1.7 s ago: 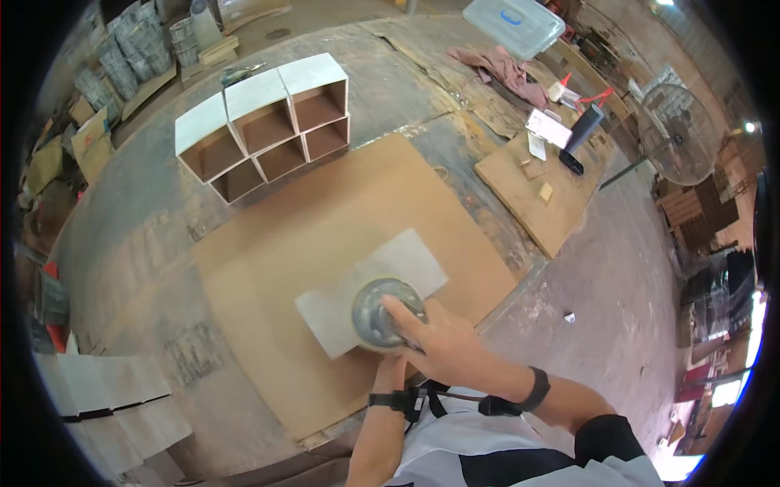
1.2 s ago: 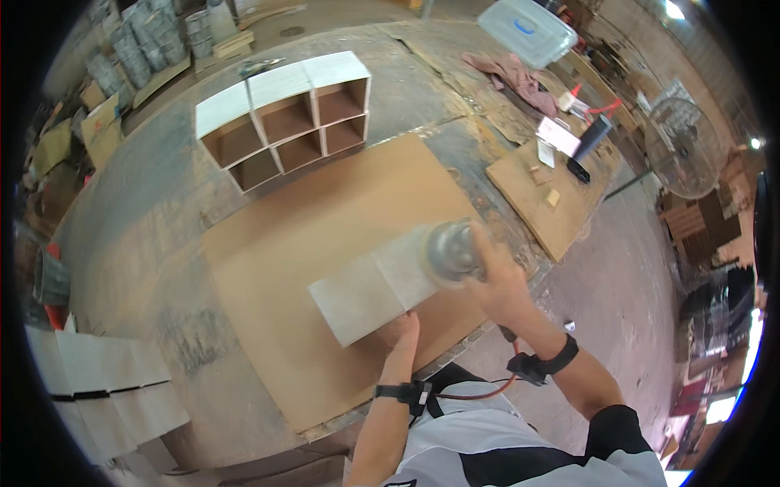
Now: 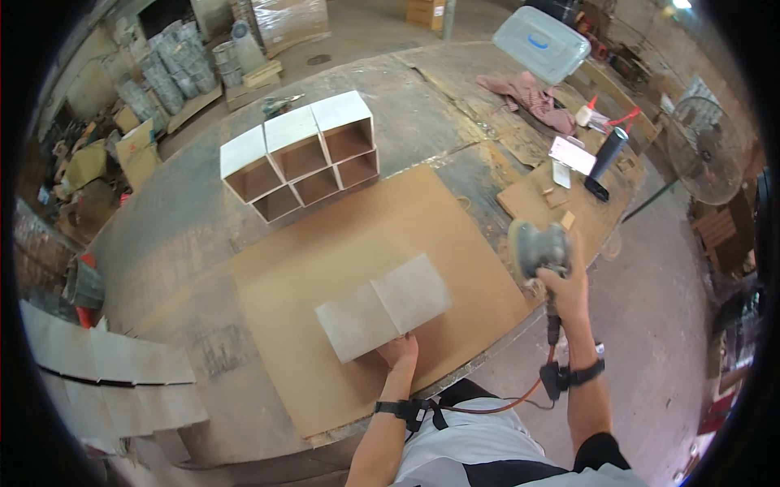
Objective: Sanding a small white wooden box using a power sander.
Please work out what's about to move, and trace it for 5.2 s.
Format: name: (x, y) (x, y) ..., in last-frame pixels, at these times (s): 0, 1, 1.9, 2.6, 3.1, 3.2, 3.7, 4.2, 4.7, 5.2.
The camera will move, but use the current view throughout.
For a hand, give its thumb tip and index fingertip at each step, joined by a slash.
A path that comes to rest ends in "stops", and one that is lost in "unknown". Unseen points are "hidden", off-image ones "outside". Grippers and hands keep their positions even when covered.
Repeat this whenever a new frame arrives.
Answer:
handheld orbital power sander: (540, 251) (493, 267) (477, 272) (474, 267) (481, 256) (482, 257) (473, 269) (475, 273) (469, 286) (459, 288)
pair of small white wooden boxes: (384, 308) (379, 313) (339, 385) outside (185, 447) (186, 446) stops
left hand: (409, 328)/(395, 318) (380, 334)/(375, 336) (347, 395)/(333, 385) outside/(226, 486) (203, 453)/(201, 444) (203, 451)/(202, 442) (201, 446)/(199, 438) (231, 467)/(221, 465) (299, 217)/(272, 211) (273, 164)/(262, 160)
right hand: (550, 268)/(570, 234) (510, 280)/(496, 279) (499, 280)/(489, 281) (498, 277)/(491, 284) (502, 264)/(497, 274) (505, 263)/(500, 273) (495, 278)/(488, 288) (489, 288)/(482, 289) (478, 301)/(475, 289) (470, 303)/(474, 286)

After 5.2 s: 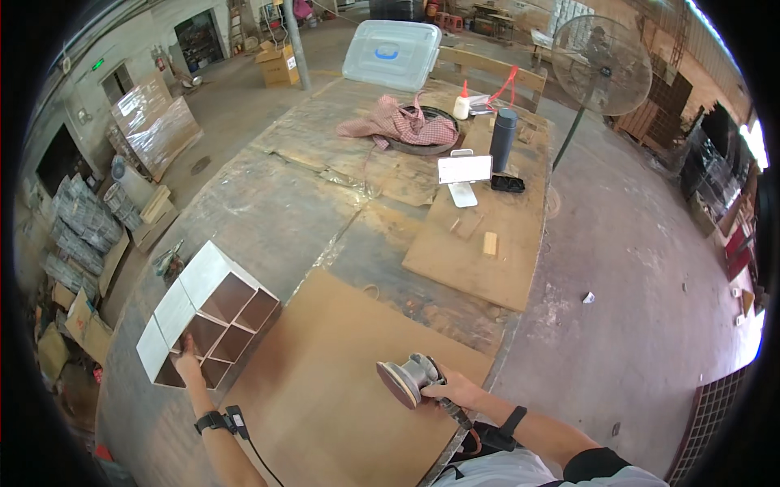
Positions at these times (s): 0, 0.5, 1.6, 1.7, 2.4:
handheld orbital power sander: (409, 379) (408, 378) (405, 384) (403, 386) (413, 343)
pair of small white wooden boxes: (177, 332) (174, 358) (354, 454) (357, 460) (369, 426)
left hand: (190, 334)/(180, 331) (176, 366)/(174, 368) (382, 463)/(381, 470) (386, 464)/(385, 472) (404, 425)/(386, 423)
right hand: (425, 390)/(424, 365) (423, 392)/(420, 367) (422, 389)/(405, 366) (422, 392)/(405, 370) (442, 352)/(429, 331)

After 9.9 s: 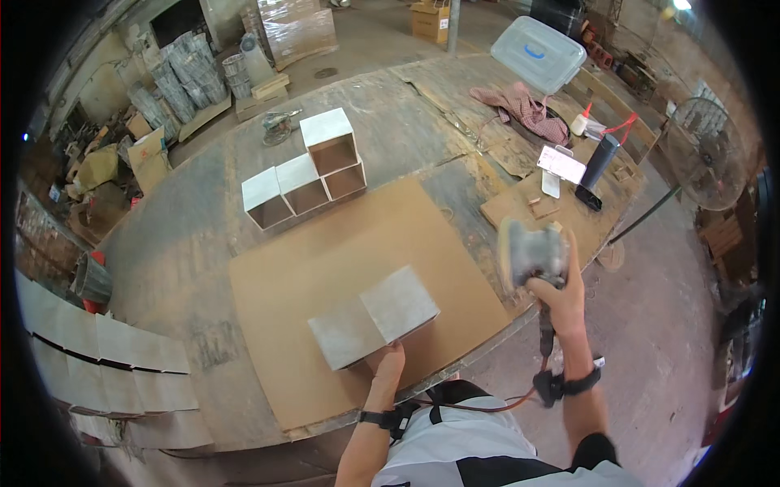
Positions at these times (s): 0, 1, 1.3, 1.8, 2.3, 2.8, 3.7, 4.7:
handheld orbital power sander: (534, 254) (521, 274) (529, 278) (493, 268) (386, 304) (331, 291) (313, 353) (324, 311)
pair of small white wooden boxes: (373, 318) (359, 312) (354, 321) (360, 320) (363, 323) (364, 330) hidden (375, 322)
left hand: (395, 338)/(381, 331) (353, 338)/(357, 319) (358, 345)/(358, 328) (383, 354)/(365, 352) (396, 332)/(376, 319) (409, 332)/(383, 314) unknown
right hand: (541, 279)/(553, 242) (545, 293)/(528, 293) (554, 294)/(540, 290) (516, 301)/(508, 267) (416, 334)/(407, 276) (354, 324)/(328, 285) (350, 353)/(316, 318) (348, 335)/(325, 295)

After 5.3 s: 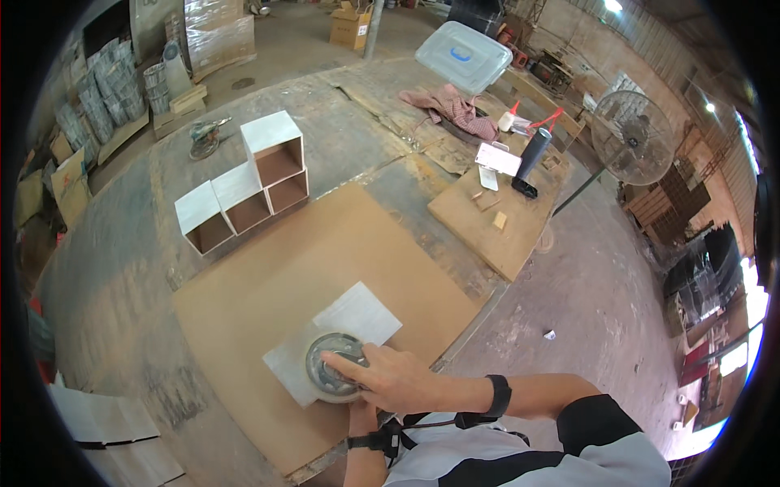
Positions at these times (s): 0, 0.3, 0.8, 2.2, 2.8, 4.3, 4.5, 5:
handheld orbital power sander: (336, 365) (357, 348) (368, 312) (327, 325) (411, 251) (440, 256) (474, 248) (430, 280)
pair of small white wooden boxes: (331, 338) (326, 344) (320, 348) (331, 346) (327, 341) (315, 343) (301, 349) (287, 358)
left hand: (360, 353)/(336, 344) (351, 351)/(330, 341) (352, 355)/(333, 348) (371, 351)/(346, 335) (354, 355)/(326, 348) (332, 357)/(312, 352) (321, 364)/(304, 360) (303, 374)/(288, 371)
right hand: (362, 372)/(331, 341) (379, 361)/(356, 321) (378, 343)/(362, 301) (353, 350)/(326, 307) (432, 272)/(427, 222) (452, 276)/(464, 224) (498, 272)/(474, 258) (450, 289)/(433, 298)

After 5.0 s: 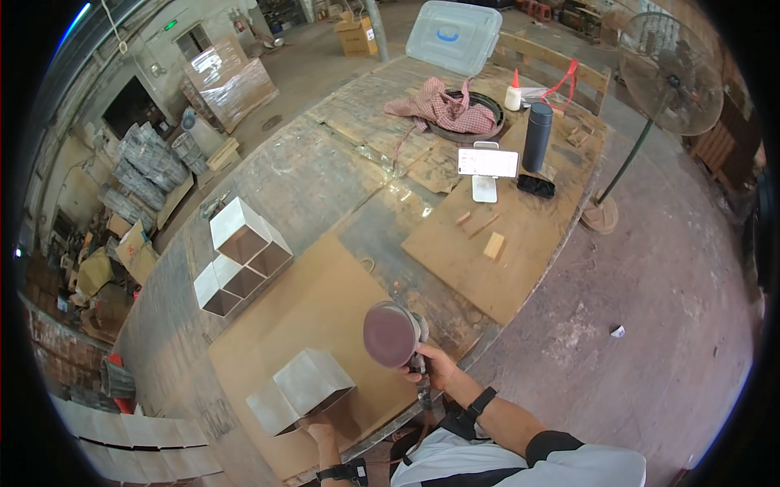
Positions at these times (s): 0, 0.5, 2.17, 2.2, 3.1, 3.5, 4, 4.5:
handheld orbital power sander: (395, 335) (378, 339) (384, 341) (380, 343) (384, 337) (381, 338) (380, 340) (389, 337)
left hand: (316, 403)/(304, 400) (322, 413)/(317, 409) (301, 424)/(292, 411) (292, 424)/(283, 414) (320, 390)/(314, 390) (326, 393)/(317, 394) (299, 405)/(293, 397) (266, 416)/(265, 406)
right hand: (416, 344)/(401, 352) (407, 345)/(398, 345) (413, 347)/(402, 348) (406, 350)/(395, 351) (400, 346)/(392, 347) (397, 346)/(392, 349) (397, 347)/(392, 349) (408, 343)/(403, 344)

